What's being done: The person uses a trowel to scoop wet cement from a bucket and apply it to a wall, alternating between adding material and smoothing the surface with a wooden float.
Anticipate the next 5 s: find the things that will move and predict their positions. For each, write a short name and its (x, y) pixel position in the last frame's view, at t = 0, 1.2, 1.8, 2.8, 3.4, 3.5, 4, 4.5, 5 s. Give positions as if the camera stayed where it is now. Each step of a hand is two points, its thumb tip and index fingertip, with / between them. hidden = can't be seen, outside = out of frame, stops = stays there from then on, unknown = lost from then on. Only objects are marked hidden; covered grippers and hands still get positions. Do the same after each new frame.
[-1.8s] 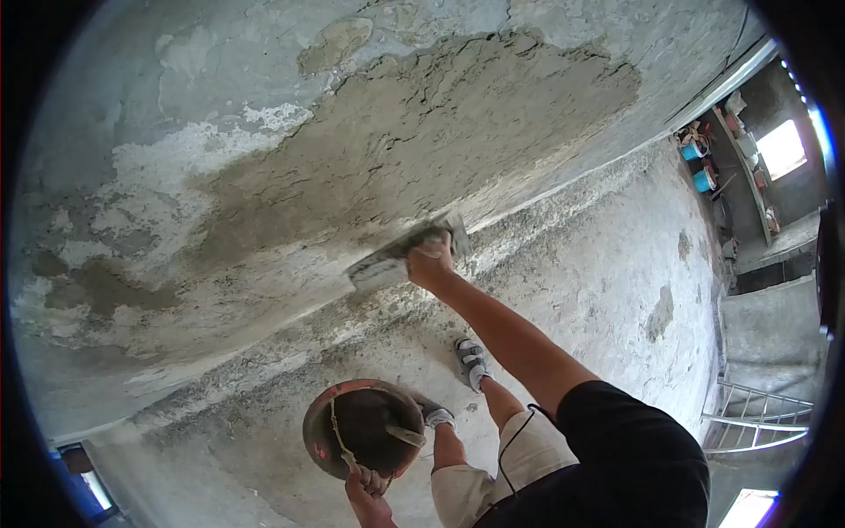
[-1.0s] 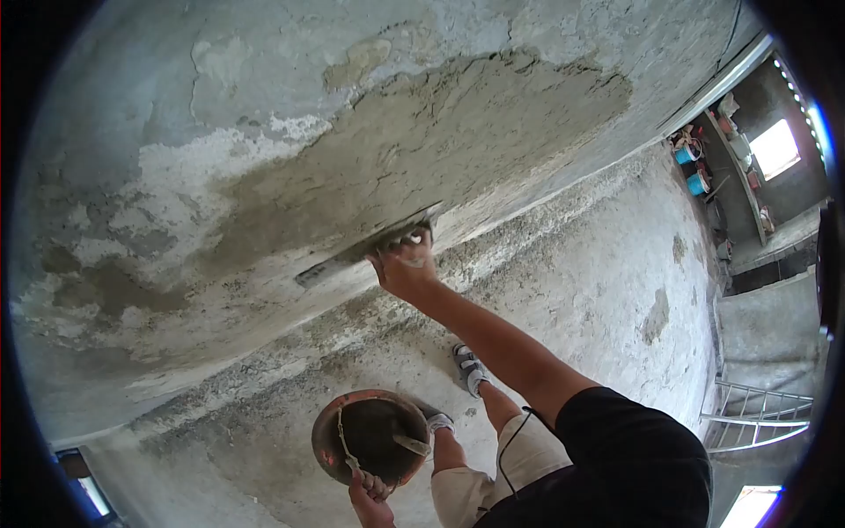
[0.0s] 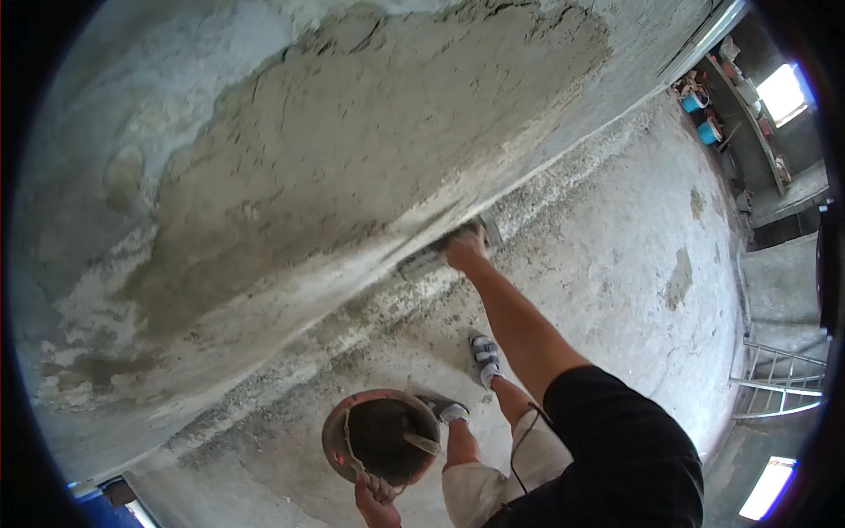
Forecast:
orange cement bucket: (380, 438) (436, 376) (460, 345) (542, 401) outside outside outside outside outside
rectangular plastering float: (448, 248) (500, 193) (478, 247) (499, 287) stops
pointed masonry trowel: (416, 441) (474, 384) (493, 357) (584, 406) outside outside (433, 511) (395, 466) (412, 517)
left hand: (355, 474)/(369, 488) (411, 410)/(423, 427) (434, 392)/(448, 407) (482, 450)/(502, 460) outside outside outside outside outside
right hand: (438, 247)/(448, 242) (529, 170)/(535, 169) (488, 239)/(488, 236) (584, 320)/(593, 320) (593, 375)/(588, 380) (589, 371)/(585, 370) (405, 486)/(408, 456) (419, 491)/(421, 479) outside/(451, 524)

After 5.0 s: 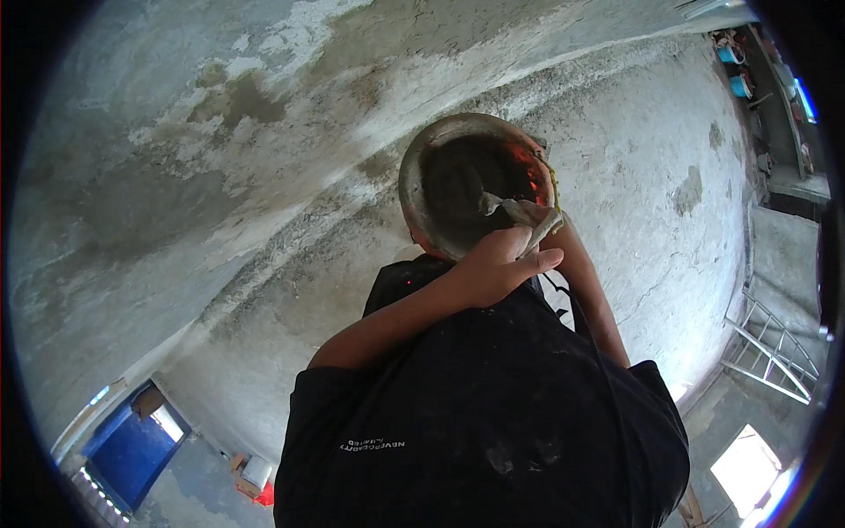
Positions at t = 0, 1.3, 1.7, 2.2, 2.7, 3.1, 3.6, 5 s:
orange cement bucket: (475, 186) (469, 209) (447, 160) (392, 130) (369, 172) (369, 168) (389, 156) (388, 166)
pointed masonry trowel: (490, 203) (518, 211) (532, 130) (431, 31) (434, 44) (401, 42) (435, 26) (391, 33)
left hand: (559, 255)/(537, 258) (474, 189)/(475, 221) (392, 129)/(423, 160) (324, 146)/(354, 159) (318, 180)/(341, 195) (315, 179)/(339, 196) (330, 166)/(352, 184) (338, 165)/(358, 183)
right hand: (518, 226)/(517, 215) (572, 246)/(558, 248) (581, 190)/(561, 186) (437, 88)/(462, 73) (421, 89)/(447, 77) (412, 97)/(435, 73) (427, 71)/(454, 59) (401, 86)/(431, 69)

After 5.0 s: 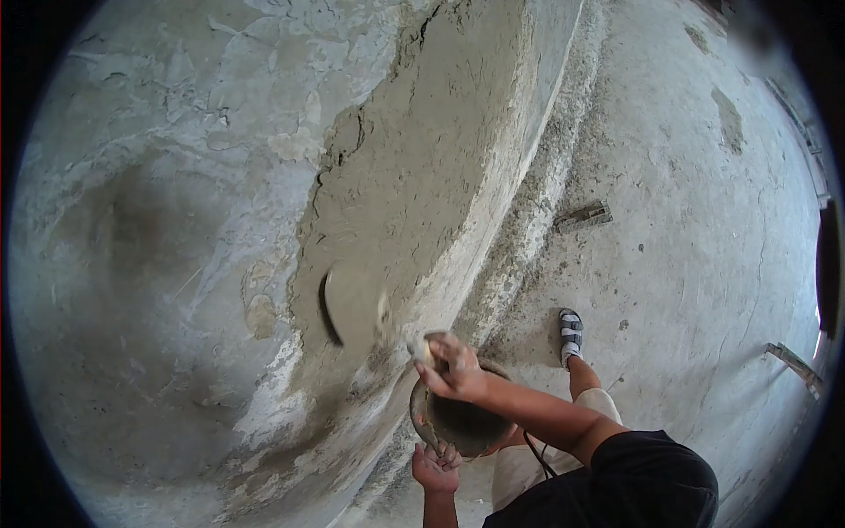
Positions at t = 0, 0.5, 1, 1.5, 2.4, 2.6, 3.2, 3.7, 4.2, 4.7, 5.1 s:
orange cement bucket: (462, 416) (469, 407) (470, 407) (474, 407) (473, 422) (476, 452) (486, 517) (508, 496) (445, 503) (426, 475) (442, 451)
pointed masonry trowel: (364, 312) (398, 237) (455, 189) (412, 292) (415, 214) (351, 367) (542, 474) (470, 456) (457, 498) (476, 376) (449, 328)
left hand: (412, 443)/(441, 449) (414, 441)/(445, 449) (416, 444)/(446, 452) (421, 437)/(449, 444) (414, 448)/(446, 453) (402, 464)/(435, 465) outside outside outside (338, 503)/(387, 505) (358, 492)/(402, 495)
right hand: (422, 364)/(439, 340) (428, 315)/(449, 289) (451, 275)/(473, 256) (454, 351)/(473, 329) (426, 310)/(451, 286) (425, 407)/(431, 383) (621, 470)/(625, 450) (505, 462)/(511, 446) (544, 493)/(537, 480) (545, 443)/(529, 415) (469, 397)/(472, 393)

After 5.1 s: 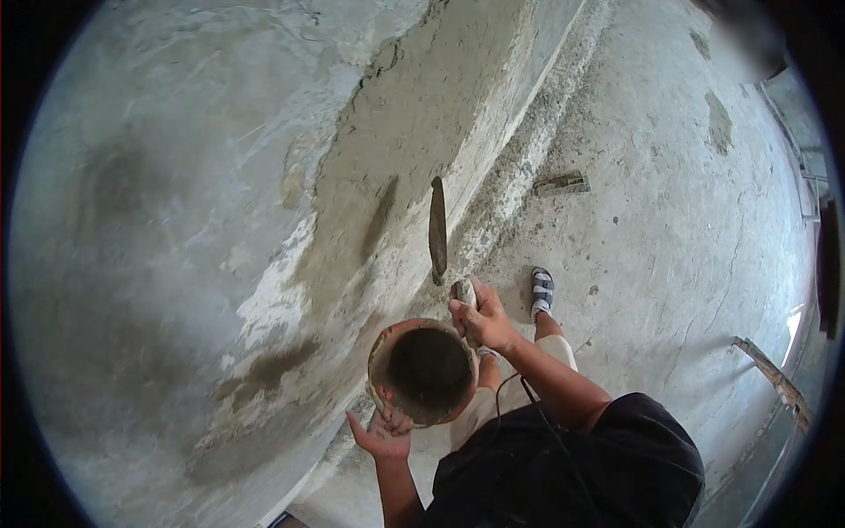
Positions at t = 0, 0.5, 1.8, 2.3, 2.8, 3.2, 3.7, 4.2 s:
orange cement bucket: (422, 372) (426, 363) (436, 358) (436, 355) (442, 348) (442, 349) (447, 343) (451, 343)
pointed masonry trowel: (438, 240) (393, 194) (411, 240) (349, 239) (437, 150) (396, 159) (403, 170) (420, 175)
left hand: (341, 414)/(383, 417) (354, 406)/(393, 415) (363, 388)/(402, 397) (365, 385)/(403, 395) (367, 386)/(406, 397) (370, 385)/(408, 395) (374, 383)/(411, 394) (378, 378)/(414, 392)
right hand: (454, 305)/(455, 304) (408, 249)/(417, 241) (417, 290)/(427, 282) (388, 277)/(395, 261) (439, 196)/(449, 197) (411, 213)/(420, 210) (424, 227)/(436, 217) (430, 226)/(440, 218)

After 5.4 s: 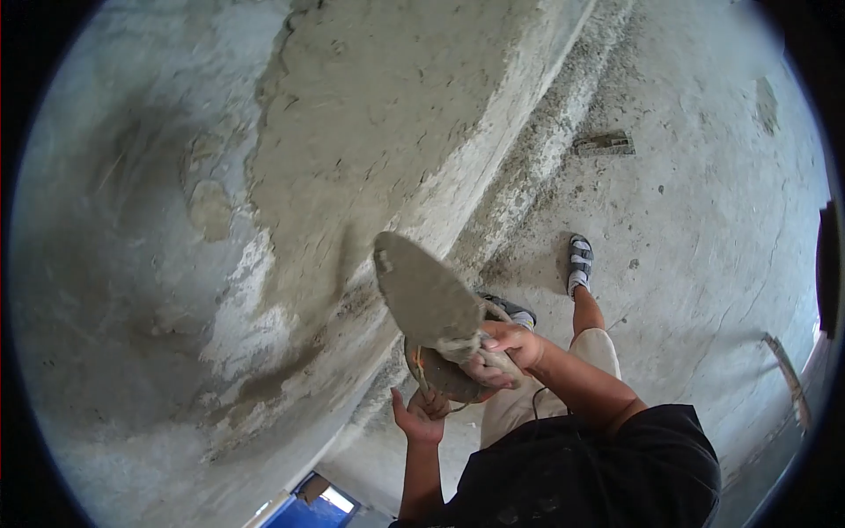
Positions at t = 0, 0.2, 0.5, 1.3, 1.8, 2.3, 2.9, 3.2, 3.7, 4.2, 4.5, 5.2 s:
orange cement bucket: (449, 372) (448, 357) (456, 340) (446, 353) (456, 346) (468, 376) (473, 491) (525, 493) (543, 449) (474, 446) (414, 453) (387, 459)
pointed masonry trowel: (432, 298) (462, 279) (461, 227) (425, 194) (422, 201) (452, 272) (581, 393) (569, 387) (482, 372) (454, 445) (467, 452) (392, 450)
left hand: (387, 390)/(425, 401) (388, 387)/(427, 399) (385, 390)/(423, 399) (380, 394)/(416, 403) (386, 391)/(423, 400) (384, 402)/(431, 411) (382, 506)/(463, 501) (426, 516)/(501, 508) (398, 524)/(469, 519) (337, 509)/(415, 507) (307, 489)/(371, 484) (303, 461)/(356, 473)
right hand: (486, 340)/(475, 360) (506, 335)/(487, 354) (466, 277)/(467, 281) (422, 256)/(430, 249) (430, 263)/(442, 256) (496, 316)/(508, 297) (660, 426)/(658, 399) (614, 384)/(610, 369) (516, 377)/(519, 362) (508, 430)/(524, 423) (565, 462)/(550, 447) (493, 507)/(471, 482)

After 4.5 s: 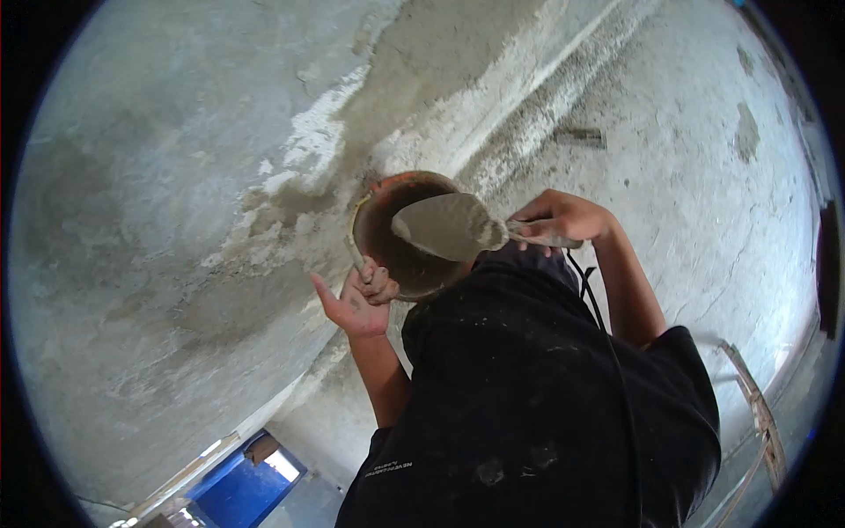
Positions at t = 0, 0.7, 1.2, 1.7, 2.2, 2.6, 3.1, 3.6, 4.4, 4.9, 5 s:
orange cement bucket: (411, 238) (381, 264) (415, 261) (425, 248) (414, 256) (411, 256) (415, 258) (422, 256) (429, 248) (432, 259) (453, 256)
pointed masonry trowel: (453, 227) (406, 194) (464, 199) (461, 158) (406, 149) (428, 124) (427, 112) (442, 123) (384, 151) (508, 215) (513, 230)
left hand: (307, 276)/(367, 273) (302, 273)/(349, 285) (347, 257)/(383, 285) (350, 259)/(384, 280) (345, 262)/(378, 281) (344, 265)/(375, 284) (349, 264)/(380, 285) (354, 262)/(384, 283) (351, 262)/(384, 279) (366, 253)/(411, 274) (387, 250)/(432, 273)
right hand: (525, 234)/(513, 236) (475, 247)/(456, 241) (485, 261)/(473, 246) (466, 204)/(466, 193) (394, 196)/(409, 185) (411, 162)/(427, 159) (412, 158)/(430, 151) (425, 166)/(442, 161) (375, 204)/(392, 195) (542, 267)/(548, 236) (566, 270)/(562, 248)

